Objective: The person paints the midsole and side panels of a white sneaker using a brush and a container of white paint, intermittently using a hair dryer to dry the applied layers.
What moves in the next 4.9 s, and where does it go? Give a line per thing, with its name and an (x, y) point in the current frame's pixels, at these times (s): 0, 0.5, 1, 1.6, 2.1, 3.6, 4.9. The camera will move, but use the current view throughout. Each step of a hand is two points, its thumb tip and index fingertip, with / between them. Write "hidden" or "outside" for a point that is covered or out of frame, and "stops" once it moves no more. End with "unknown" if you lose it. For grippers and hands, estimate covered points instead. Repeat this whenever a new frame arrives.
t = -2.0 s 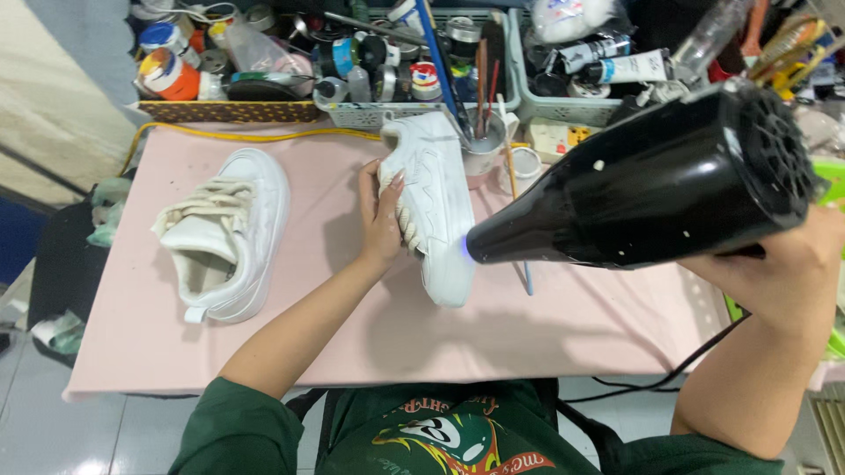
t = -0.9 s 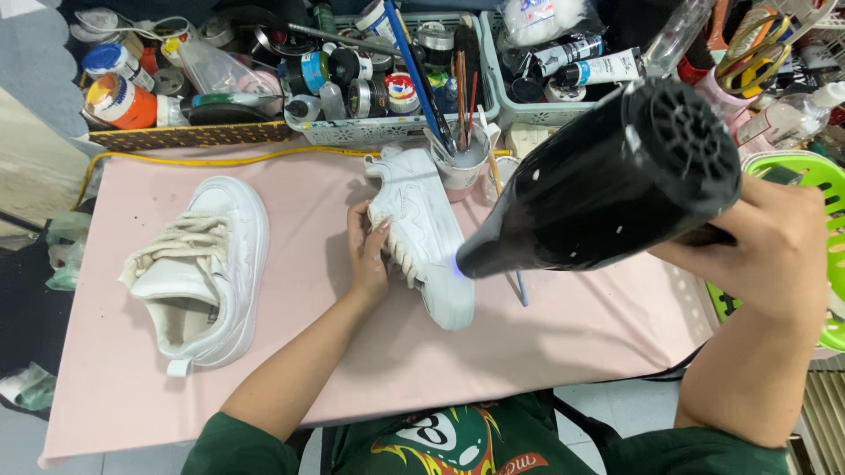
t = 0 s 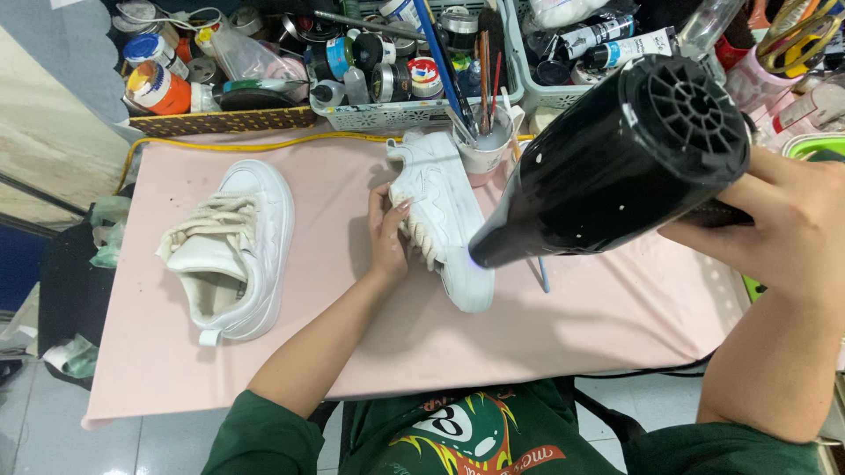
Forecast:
black hair dryer: (621, 165) (641, 146) (634, 114) (613, 113) (613, 98) (609, 106) (654, 159)
left hand: (404, 206)/(399, 187) (401, 207)/(401, 191) (396, 215)/(396, 196) stops
right hand: (661, 216)/(675, 173) (683, 204)/(693, 167) (672, 179)/(690, 146) (657, 175)/(669, 135) (642, 159)/(660, 113) (637, 161)/(662, 132) (658, 205)/(687, 161)

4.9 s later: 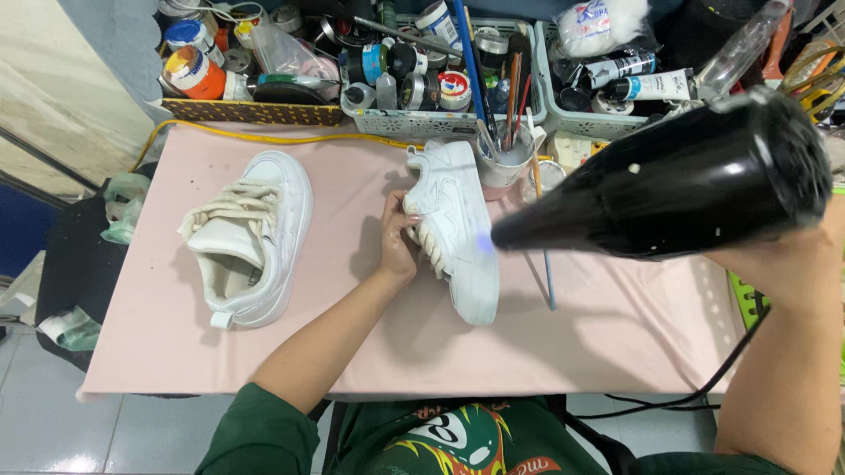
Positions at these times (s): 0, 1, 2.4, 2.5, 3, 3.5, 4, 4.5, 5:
black hair dryer: (680, 185) (672, 215) (715, 156) (707, 168) (669, 212) (677, 204) stops
long paintbrush with blue and wooden handle: (540, 205) (540, 205) (540, 205) (540, 205) (540, 205) (566, 207) (665, 169) (684, 179) (708, 156)
right hand: (679, 229)/(712, 190) (688, 255)/(712, 219) (697, 229)/(733, 216) (689, 235)/(727, 223) (656, 255)/(694, 252) (548, 217)/(581, 174) (653, 191)/(642, 162) (652, 153)/(632, 150) (639, 173)/(642, 178)

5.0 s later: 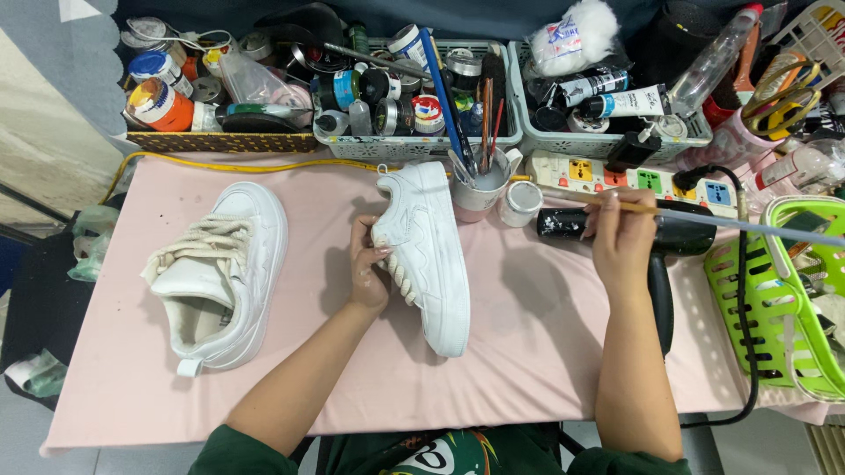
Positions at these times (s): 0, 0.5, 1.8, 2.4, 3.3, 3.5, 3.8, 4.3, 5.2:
white sneaker: (425, 253) (425, 254) (423, 253) (404, 238) stops
long paintbrush with blue and wooden handle: (656, 212) (579, 222) (657, 219) (561, 375) (544, 384) (573, 365) (559, 388) (565, 382) (566, 359)
left hand: (378, 251)/(383, 225) (378, 252)/(383, 222) (378, 253)/(382, 222) (364, 242)/(357, 211) (367, 241)/(356, 211) (368, 242)/(356, 212) stops
right hand: (610, 196)/(613, 200) (544, 219)/(556, 206) (609, 193)/(600, 193) (495, 334)/(508, 331) (486, 334)/(507, 339) (487, 344)/(505, 333) (488, 355)/(505, 350) (488, 353)/(496, 347) (506, 315)/(516, 310)

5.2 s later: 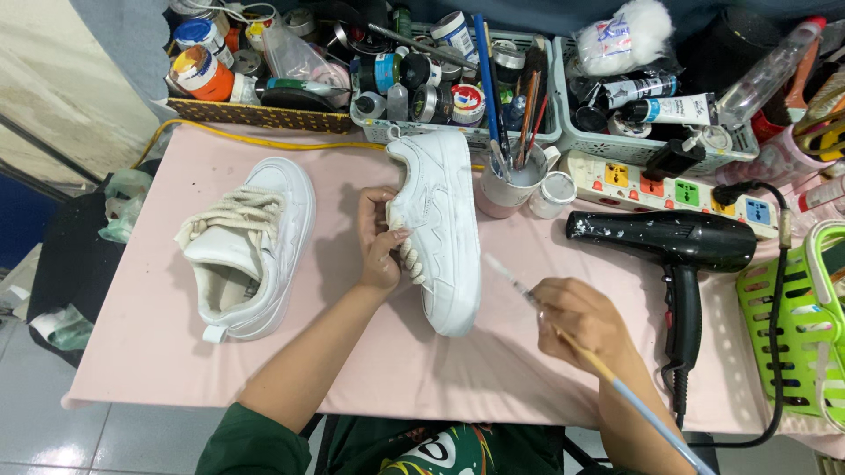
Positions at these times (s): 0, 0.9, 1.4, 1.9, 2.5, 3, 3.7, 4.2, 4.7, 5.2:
long paintbrush with blue and wooden handle: (597, 364) (607, 165) (615, 163) (608, 165) (737, 186) (611, 366) (572, 431) (609, 391) (621, 341) (599, 333)
right hand: (536, 315)/(550, 311) (573, 183)/(582, 173) (579, 185)/(588, 172) (575, 186)/(584, 177) (673, 187)/(673, 184) (531, 316)/(555, 311) (500, 378)/(521, 375) (514, 347)/(537, 345) (523, 308)/(542, 300) (533, 287)/(546, 278)

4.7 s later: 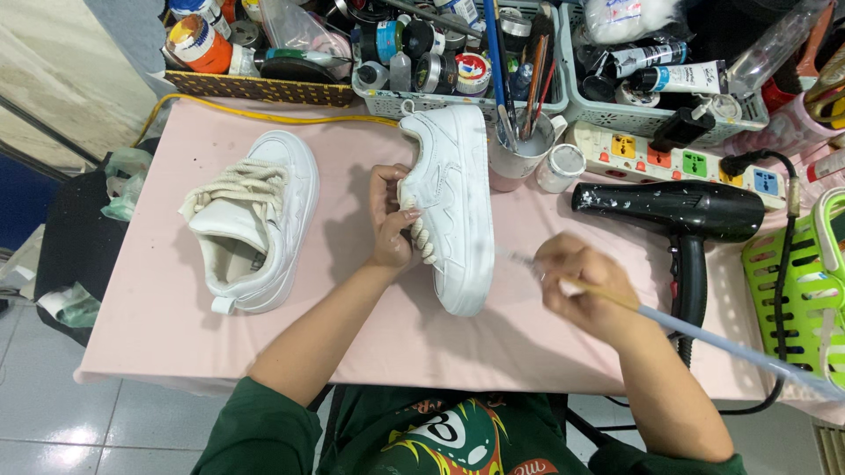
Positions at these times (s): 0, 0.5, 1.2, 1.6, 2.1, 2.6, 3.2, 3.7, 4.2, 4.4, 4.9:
white sneaker: (452, 207) (450, 207) (449, 211) (449, 210) (444, 210) (438, 227) (438, 227) (440, 225) (442, 227) (441, 228) (436, 222)
long paintbrush with blue and wooden handle: (634, 306) (612, 299) (619, 276) (629, 249) (671, 220) (743, 185) (649, 161) (642, 166) (738, 187) (687, 253) (667, 279)
left hand: (412, 216)/(405, 178) (410, 216)/(403, 178) (411, 218)/(403, 180) (413, 218)/(406, 179) (403, 210)/(399, 173) (395, 200)/(407, 172) (398, 173)/(408, 171) (413, 171)/(412, 172) (432, 178)/(420, 168) (433, 179)/(420, 168) (421, 192)/(408, 173)
right hand: (534, 276)/(554, 266) (545, 255)/(559, 244) (539, 228)/(554, 229) (551, 216)/(569, 219) (608, 203)/(622, 206) (717, 157)/(720, 168) (585, 169)/(601, 167) (593, 158)/(604, 161) (691, 166)/(687, 177) (619, 234)/(633, 238) (583, 254)/(602, 254)

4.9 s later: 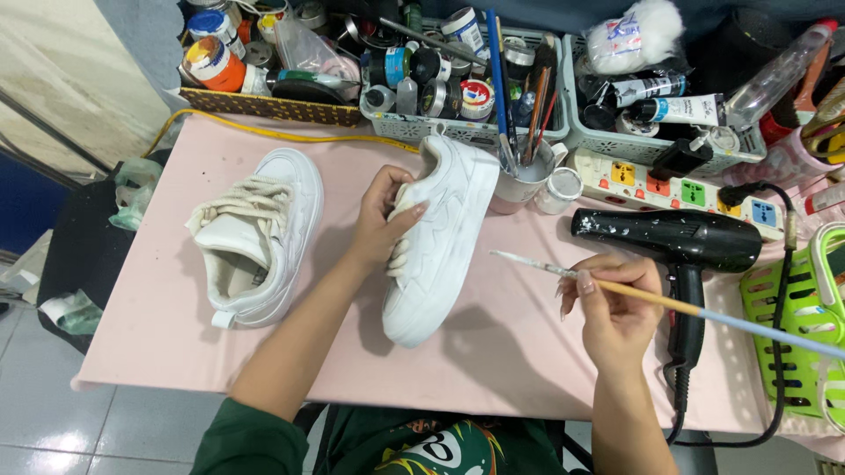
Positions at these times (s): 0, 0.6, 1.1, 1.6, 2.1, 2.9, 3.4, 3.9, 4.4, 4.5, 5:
white sneaker: (438, 237) (434, 241) (432, 234) (432, 235) (431, 234) (430, 235) (428, 235) (429, 238) (432, 251) (434, 253) (435, 258)
long paintbrush with blue and wooden handle: (667, 302) (559, 391) (565, 399) (584, 382) (595, 344) (595, 314) (585, 293) (558, 324) (593, 322) (625, 303) (653, 256)
left hand: (424, 208)/(412, 188) (416, 224)/(403, 199) (405, 224)/(388, 203) (404, 229)/(386, 205) (404, 230)/(387, 207) (403, 228)/(386, 204) (397, 227)/(382, 203) (396, 229)/(383, 202) (399, 228)/(394, 206) (400, 224)/(397, 203) (407, 217)/(406, 204)
right hand: (584, 274)/(603, 275) (500, 330)/(522, 332) (499, 335)/(520, 341) (491, 330)/(511, 334) (508, 293)/(529, 295) (510, 263)/(529, 261) (511, 241)/(532, 244) (496, 258)/(515, 258) (505, 282)/(526, 279) (538, 264)/(563, 259) (638, 207)/(650, 205)

